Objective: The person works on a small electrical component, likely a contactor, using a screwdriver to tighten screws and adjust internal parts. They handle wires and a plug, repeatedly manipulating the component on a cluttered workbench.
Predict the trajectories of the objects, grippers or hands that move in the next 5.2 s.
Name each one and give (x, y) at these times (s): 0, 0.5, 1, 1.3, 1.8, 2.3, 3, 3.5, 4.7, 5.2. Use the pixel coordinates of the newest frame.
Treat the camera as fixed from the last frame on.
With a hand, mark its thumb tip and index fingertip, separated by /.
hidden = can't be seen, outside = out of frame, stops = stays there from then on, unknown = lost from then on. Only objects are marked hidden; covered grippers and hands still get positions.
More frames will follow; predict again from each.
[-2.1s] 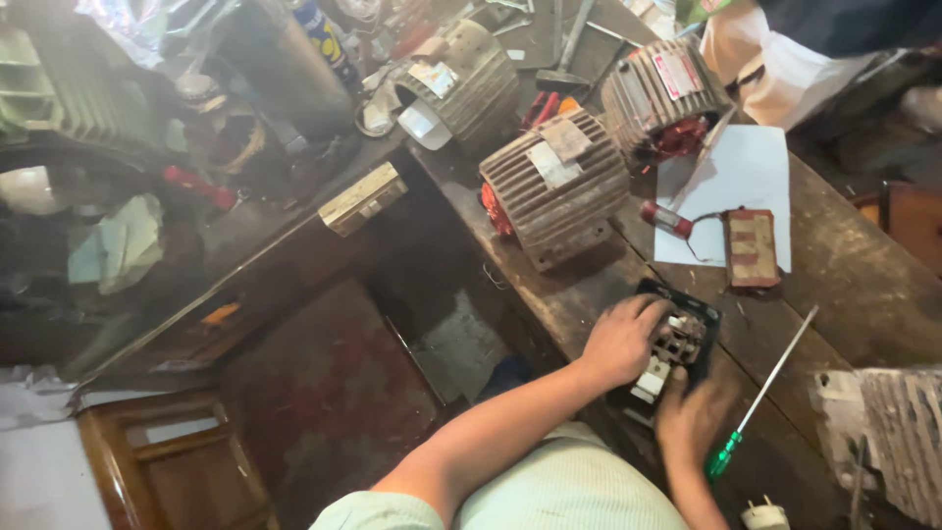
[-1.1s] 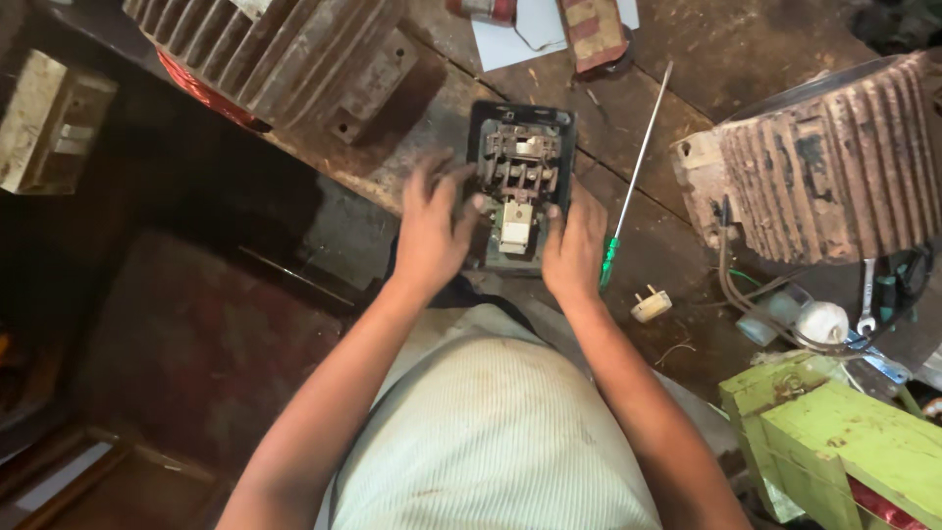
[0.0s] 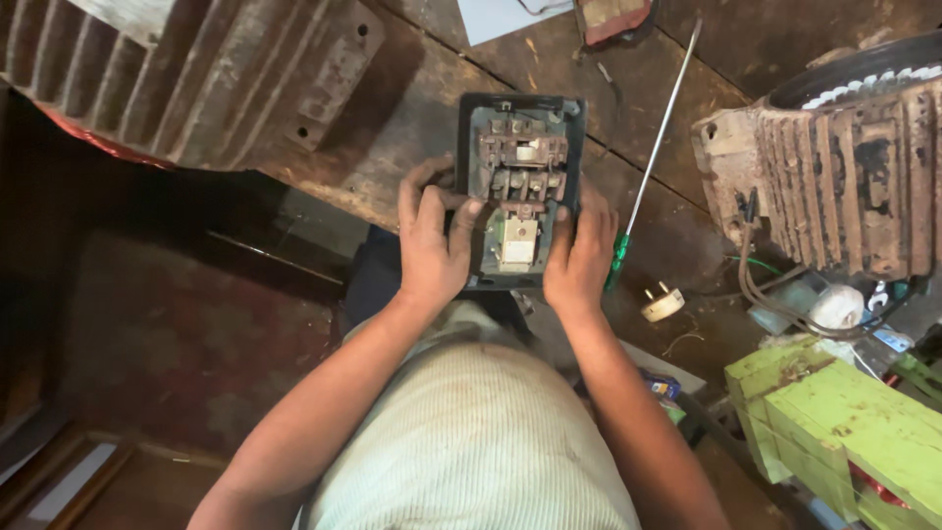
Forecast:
contactor in open black housing: (520, 191) (522, 189) (522, 188) (492, 189) (486, 182) (491, 180) (494, 182) (493, 178) (498, 153) (498, 153)
left hand: (477, 202)/(464, 202) (475, 222)/(471, 201) (469, 212)/(453, 159) (461, 148)/(463, 130) (457, 139)/(447, 116) (460, 138)/(449, 122) (466, 136)/(464, 115) (462, 131)/(462, 116) (494, 194)/(477, 136) (484, 199)/(468, 160)
right hand: (564, 211)/(576, 178) (565, 209)/(577, 177) (550, 174)/(560, 130) (539, 223)/(536, 133) (551, 213)/(528, 122) (554, 213)/(538, 121) (524, 218)/(527, 121) (532, 205)/(531, 122) (570, 99)/(571, 68) (570, 96)/(573, 63)

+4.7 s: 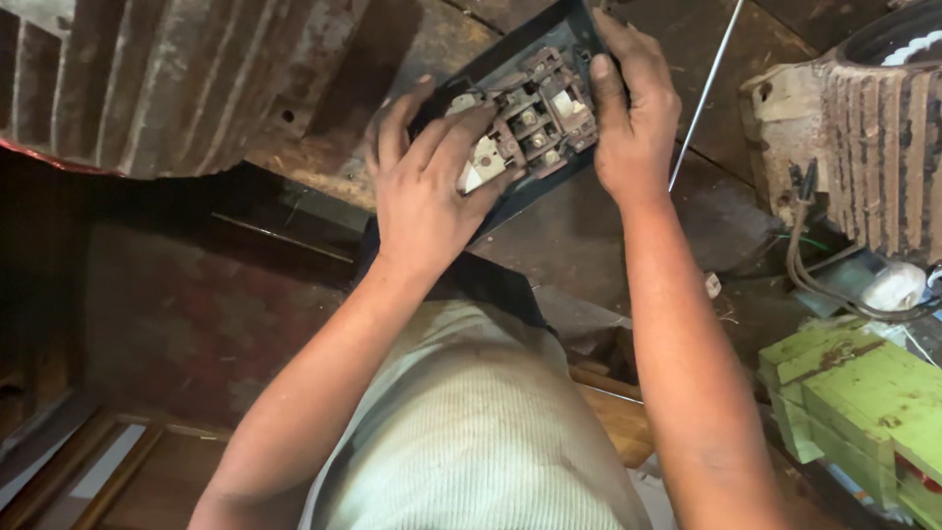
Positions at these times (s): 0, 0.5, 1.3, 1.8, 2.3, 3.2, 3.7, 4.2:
contactor in open black housing: (512, 128) (512, 129) (512, 131) (511, 132) (504, 137) (498, 136) (522, 162) (571, 276)
left hand: (508, 176)/(486, 110) (497, 184)/(477, 140) (494, 187)/(477, 139) (490, 188)/(473, 140) (487, 189)/(467, 147) (483, 189)/(463, 143) (489, 195)/(461, 142) (520, 315)/(483, 232)
right hand: (597, 59)/(599, 21) (597, 56)/(601, 14) (600, 59)/(601, 28) (599, 58)/(601, 32) (591, 62)/(593, 35) (591, 68)/(592, 37) (614, 83)/(613, 59) (720, 163)/(708, 101)

